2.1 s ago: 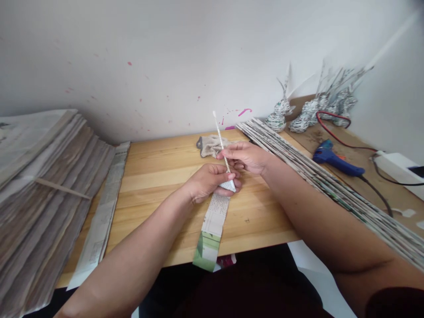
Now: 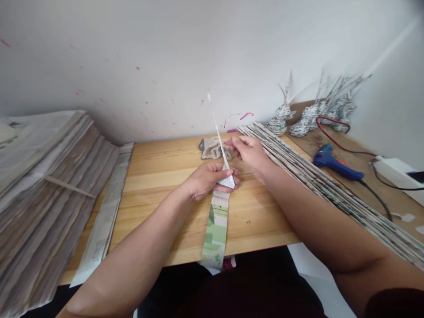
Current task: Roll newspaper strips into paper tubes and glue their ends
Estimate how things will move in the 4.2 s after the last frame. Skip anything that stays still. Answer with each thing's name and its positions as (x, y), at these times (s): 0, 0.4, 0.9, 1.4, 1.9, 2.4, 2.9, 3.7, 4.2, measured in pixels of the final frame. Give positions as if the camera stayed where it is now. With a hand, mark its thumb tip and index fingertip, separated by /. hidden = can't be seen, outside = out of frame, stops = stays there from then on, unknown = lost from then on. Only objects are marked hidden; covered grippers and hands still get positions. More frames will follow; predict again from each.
newspaper strip with green print: (221, 195) (223, 197) (224, 200) (221, 199) (227, 190) (229, 190) stops
left hand: (237, 171)/(238, 174) (239, 174)/(240, 177) (240, 176)/(240, 179) (241, 175)/(239, 181) (241, 179)/(240, 183) (243, 181)/(240, 187) (245, 183)/(241, 190) (243, 173)/(244, 185) (243, 174)/(244, 184)
right hand: (229, 140)/(224, 144) (224, 153)/(218, 159) (226, 147)/(221, 154) (225, 148)/(224, 153) (227, 144)/(226, 149) (228, 139)/(231, 147) (227, 141)/(228, 149) (224, 141)/(227, 151) (223, 145)/(224, 154)

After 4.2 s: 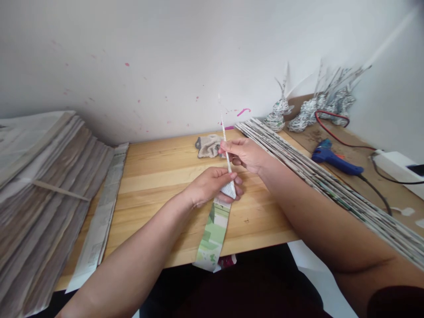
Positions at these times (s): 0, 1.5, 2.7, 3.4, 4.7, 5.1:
newspaper strip with green print: (229, 191) (227, 191) (221, 180) (222, 177) (215, 174) (214, 174)
left hand: (240, 173)/(242, 183) (236, 176)/(239, 185) (229, 168)/(231, 173) (229, 162)/(228, 165) (213, 153)/(212, 154) (210, 151)/(210, 153)
right hand: (219, 143)/(220, 152) (223, 135)/(225, 142) (215, 158)/(220, 159) (216, 155)/(219, 157) (215, 155)/(211, 150) (216, 157)/(208, 150)

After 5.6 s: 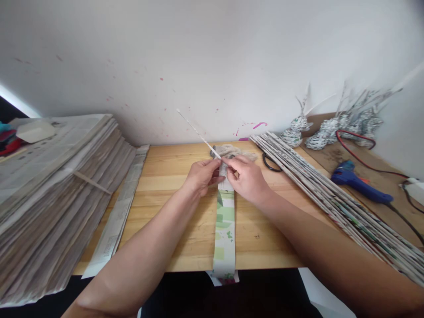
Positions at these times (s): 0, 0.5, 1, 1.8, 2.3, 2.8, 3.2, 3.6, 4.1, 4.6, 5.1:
newspaper strip with green print: (225, 184) (225, 184) (224, 185) (225, 186) (227, 187) (225, 188) (223, 187) (221, 188) (221, 188) (222, 189) (229, 196)
left hand: (224, 160)/(223, 164) (221, 160)/(220, 162) (223, 156)/(218, 162) (224, 159)/(221, 162) (229, 166)/(228, 167) (229, 167)/(227, 169) (225, 166)/(225, 169) (225, 165)/(224, 167) (227, 167)/(224, 163) (227, 164)/(222, 169) (240, 181)/(235, 183)
right hand: (230, 167)/(220, 160) (228, 170)/(217, 160) (228, 169)/(218, 161) (232, 175)/(226, 165) (226, 167)/(227, 174) (224, 174)/(228, 178) (223, 175)/(226, 180) (223, 179)/(228, 179) (223, 176)/(225, 181) (224, 176)/(232, 184) (232, 167)/(231, 173)

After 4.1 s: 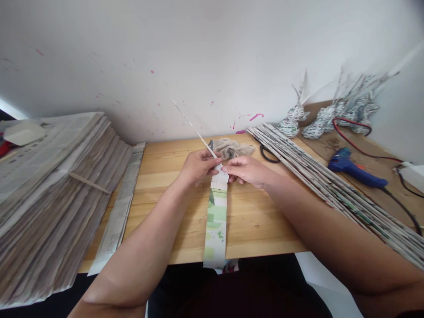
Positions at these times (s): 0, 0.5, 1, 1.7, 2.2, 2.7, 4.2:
newspaper strip with green print: (220, 181) (220, 182) (228, 188) (236, 192) (235, 191) (239, 193) (245, 194)
left hand: (224, 161)/(222, 156) (225, 157)/(219, 163) (239, 173)/(233, 176) (245, 181)/(241, 180) (245, 181)/(242, 180) (248, 184)/(241, 184) (254, 187)/(254, 188)
right hand: (221, 169)/(224, 174) (223, 170)/(231, 177) (230, 160)/(230, 166) (232, 161)/(233, 167) (231, 156)/(239, 162) (234, 158)/(233, 165) (233, 156)/(243, 161)

